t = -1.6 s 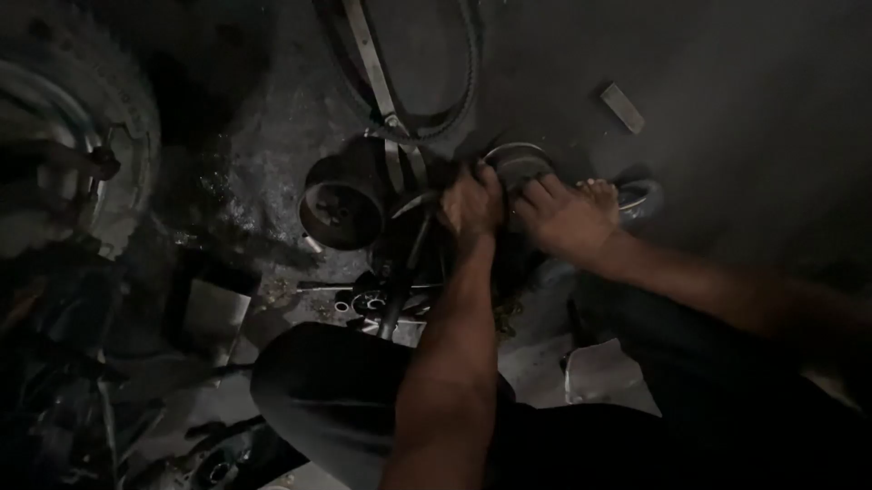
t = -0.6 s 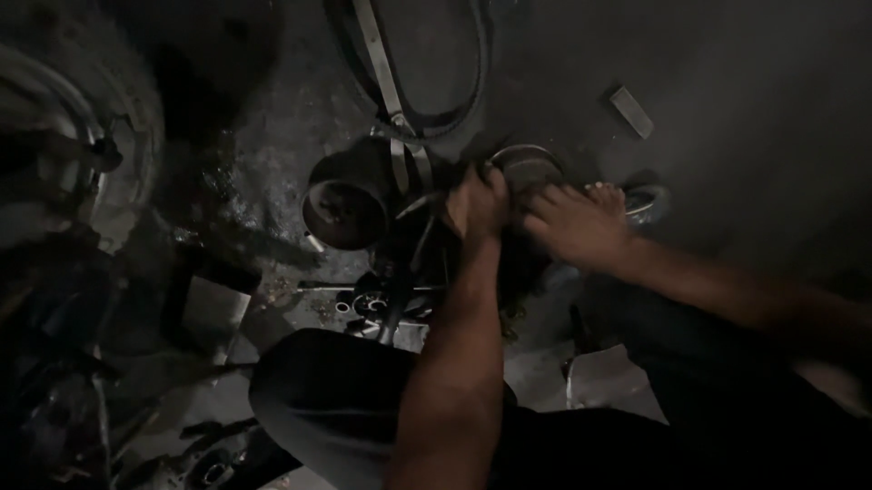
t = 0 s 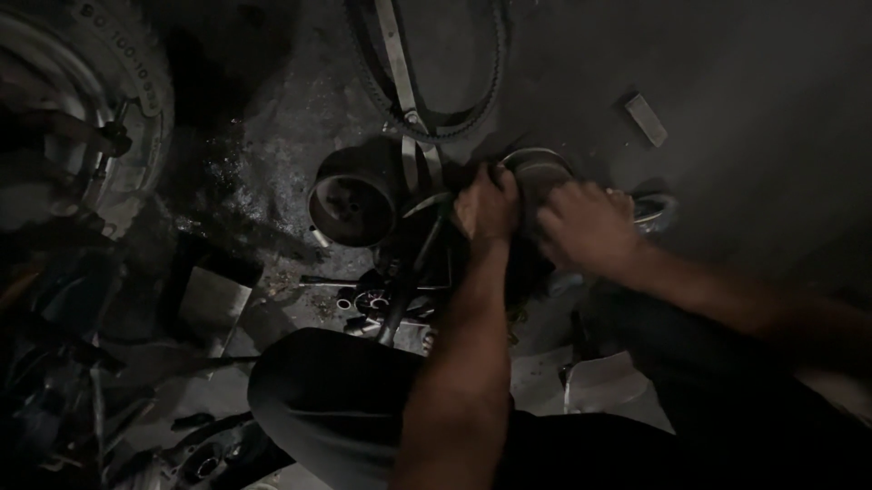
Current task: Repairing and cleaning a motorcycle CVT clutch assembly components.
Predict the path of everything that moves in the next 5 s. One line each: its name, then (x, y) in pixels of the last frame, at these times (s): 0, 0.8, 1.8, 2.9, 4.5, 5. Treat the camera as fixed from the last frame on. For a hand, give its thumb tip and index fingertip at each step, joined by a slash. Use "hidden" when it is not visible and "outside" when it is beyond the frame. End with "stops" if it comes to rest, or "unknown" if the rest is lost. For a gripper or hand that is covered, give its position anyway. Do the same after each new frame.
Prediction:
rusty clutch shoe assembly: (533, 188) (538, 184) (562, 155) hidden hidden hidden
left hand: (503, 168)/(488, 166) (512, 165)/(496, 164) (557, 159)/(531, 164) (525, 280)/(448, 244) (200, 25)/outside unknown
right hand: (551, 250)/(554, 222) (555, 247)/(546, 213) (577, 163)/(579, 125) (654, 172)/(660, 148) outside (763, 16)/outside

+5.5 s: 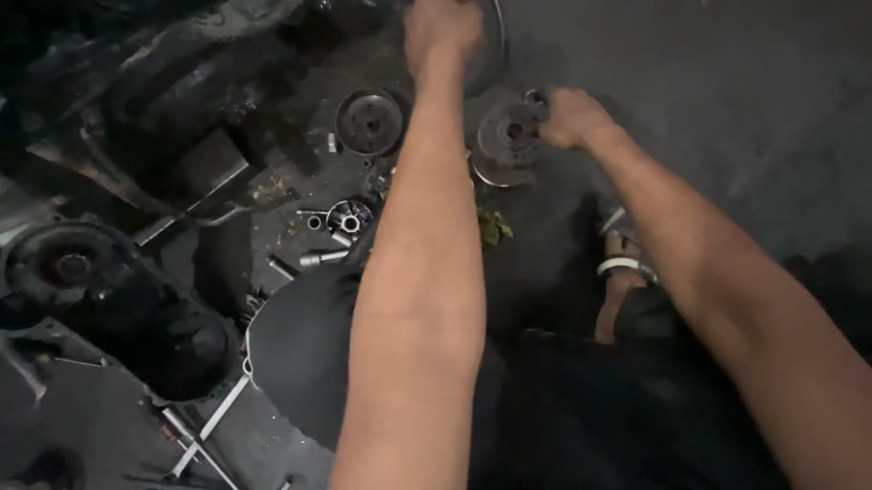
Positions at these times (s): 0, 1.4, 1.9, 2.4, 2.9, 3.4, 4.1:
rusty clutch shoe assembly: hidden (561, 76) (505, 60) (502, 44) (500, 59) (530, 69) (536, 88)
left hand: (463, 7)/(445, 9) (404, 138)/(405, 142) (459, 81)/(449, 50) (445, 64)/(453, 28) (443, 78)/(450, 33) (492, 131)/(466, 37) (490, 131)/(475, 61)
right hand: (536, 131)/(544, 105) (627, 43)/(560, 31) (578, 19)/(503, 16) outside (593, 14)/(494, 4) (609, 35)/(539, 13) (619, 53)/(543, 34)

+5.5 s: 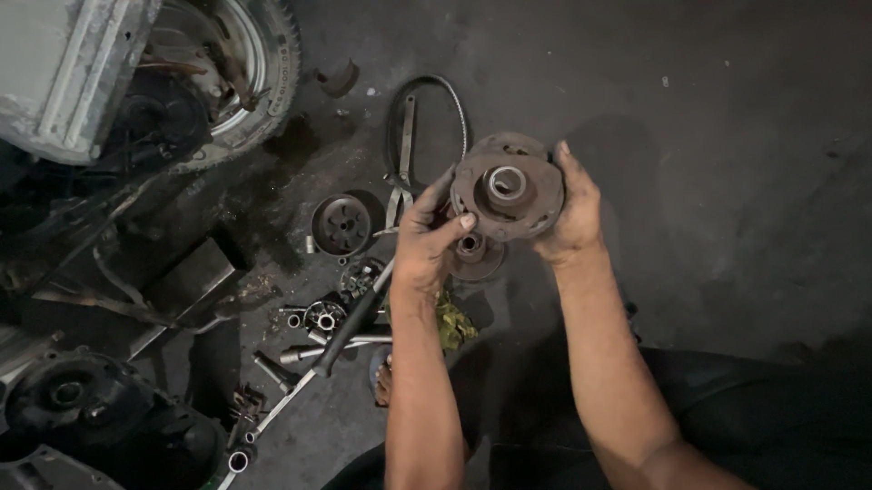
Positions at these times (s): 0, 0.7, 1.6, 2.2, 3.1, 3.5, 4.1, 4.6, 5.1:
rusty clutch shoe assembly: (508, 186) (505, 179) (506, 175) (531, 177) (537, 178) (529, 177) (533, 177) (524, 173) (540, 180)
left hand: (473, 218)/(459, 170) (468, 209)/(456, 170) (468, 201)/(456, 168) (504, 228)/(477, 162) (490, 197)/(480, 174) (452, 176)/(468, 177) (475, 190)/(484, 171) (501, 193)/(489, 156) (536, 210)/(511, 166)
right hand: (568, 146)/(520, 145) (584, 143)/(506, 142) (574, 145)/(505, 142) (581, 143)/(523, 135) (607, 139)/(545, 130) (591, 138)/(529, 130) (566, 152)/(522, 140) (557, 163)/(517, 147) (575, 163)/(526, 154)

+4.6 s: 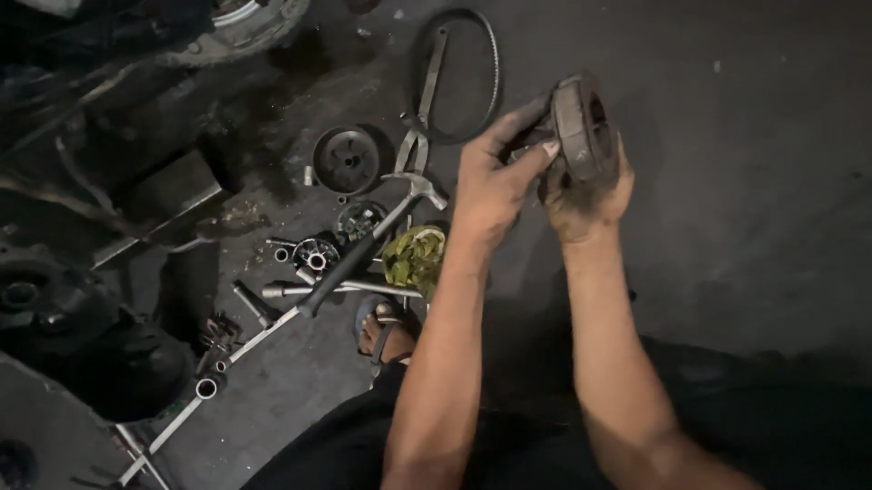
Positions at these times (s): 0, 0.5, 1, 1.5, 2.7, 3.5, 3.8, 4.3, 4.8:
rusty clutch shoe assembly: (582, 129) (600, 140) (606, 157) (616, 164) (567, 123) (573, 118) stops
rusty pulley half with hub: (509, 213) (509, 213) hidden hidden hidden (471, 175) (450, 186) (492, 154) (467, 171)
coil spring with rusty cup: hidden hidden hidden hidden hidden (468, 150) (488, 169) (532, 171) (512, 185)
left hand: (555, 146)/(549, 102) (595, 172)/(577, 116) (587, 167)/(582, 143) (559, 164)/(560, 153) (402, 176)/(397, 174) (426, 180)/(444, 189) (415, 169)/(470, 158) (506, 209)/(492, 98) (482, 190)/(477, 108)
right hand: (615, 127)/(580, 98) (637, 130)/(586, 109) (656, 140)/(612, 118) (682, 158)/(628, 128) (532, 137)/(543, 119) (472, 172)/(466, 135) (499, 202)/(480, 152) (528, 218)/(537, 208) (519, 205)/(520, 194)

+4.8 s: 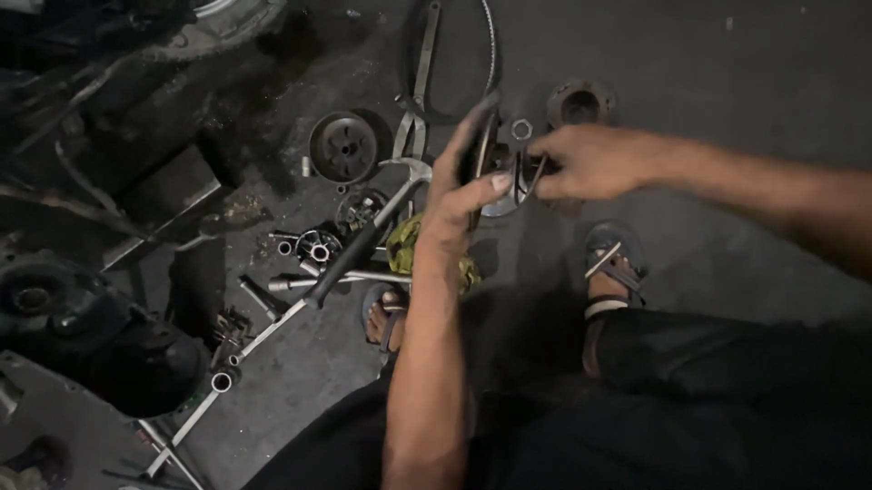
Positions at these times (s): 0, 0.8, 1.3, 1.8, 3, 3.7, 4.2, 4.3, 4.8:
rusty pulley half with hub: (485, 161) (506, 183) (493, 224) (489, 221) (555, 112) (543, 122) (518, 129) (507, 130) (443, 147)
coil spring with rusty cup: (531, 173) (536, 189) (525, 219) (518, 220) (602, 22) (581, 41) (528, 64) (516, 63) (442, 83)
left hand: (504, 183)/(496, 93) (534, 273)/(526, 89) (519, 287)/(502, 146) (515, 279)/(478, 159) (457, 100)/(542, 62) (454, 113)/(547, 71) (410, 133)/(500, 73) (401, 136)/(487, 74) (348, 164)/(422, 88)
right hand: (540, 194)/(539, 181) (539, 249)/(531, 202) (541, 253)/(532, 206) (542, 250)/(537, 218) (647, 63)/(628, 24) (610, 112)/(618, 89) (619, 96)/(620, 89) (596, 130)/(584, 123) (592, 201)/(593, 193)

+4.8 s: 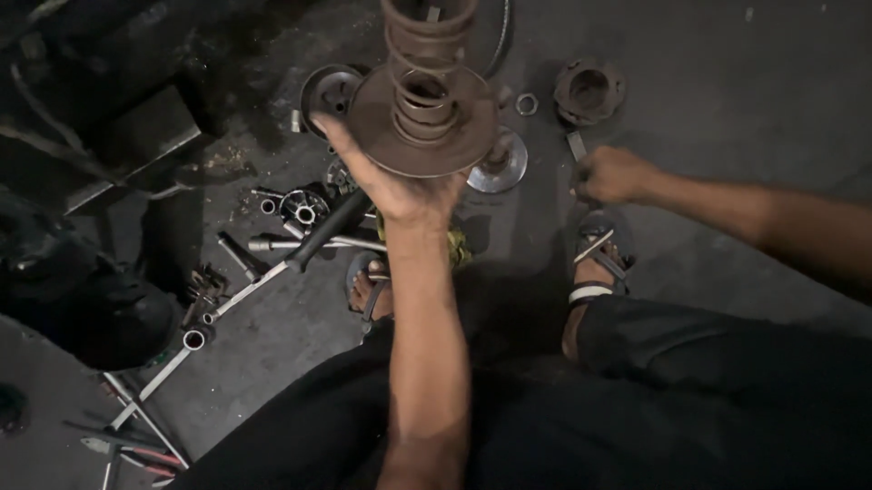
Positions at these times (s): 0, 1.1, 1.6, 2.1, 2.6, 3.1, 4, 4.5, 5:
rusty pulley half with hub: (422, 120) (516, 124) (504, 121) (507, 96) (530, 64) (493, 92) (375, 95) (422, 75) (475, 79)
coil spring with rusty cup: (426, 48) (573, 70) (580, 114) (575, 146) (560, 128) (512, 157) (408, 162) (456, 140) (499, 140)
claw hammer with black grip: (341, 218) (341, 218) (341, 218) (341, 218) (341, 218) (341, 218) (455, 151) (622, 54) (594, 126)
left hand: (315, 128)/(405, 51) (452, 136)/(519, 101) (517, 191)/(536, 121) (498, 171)/(506, 59) (527, 117)/(543, 90) (517, 134)/(518, 124) (414, 150)/(413, 116) (461, 123)/(461, 110) (503, 127)/(508, 109)
right hand: (575, 193)/(577, 186) (574, 134)/(570, 10) (582, 167)/(607, 72) (560, 163)/(551, 127) (530, 173)/(547, 96) (577, 113)/(599, 63) (448, 143)/(426, 147) (637, 70)/(646, 71) (608, 142)/(595, 133)

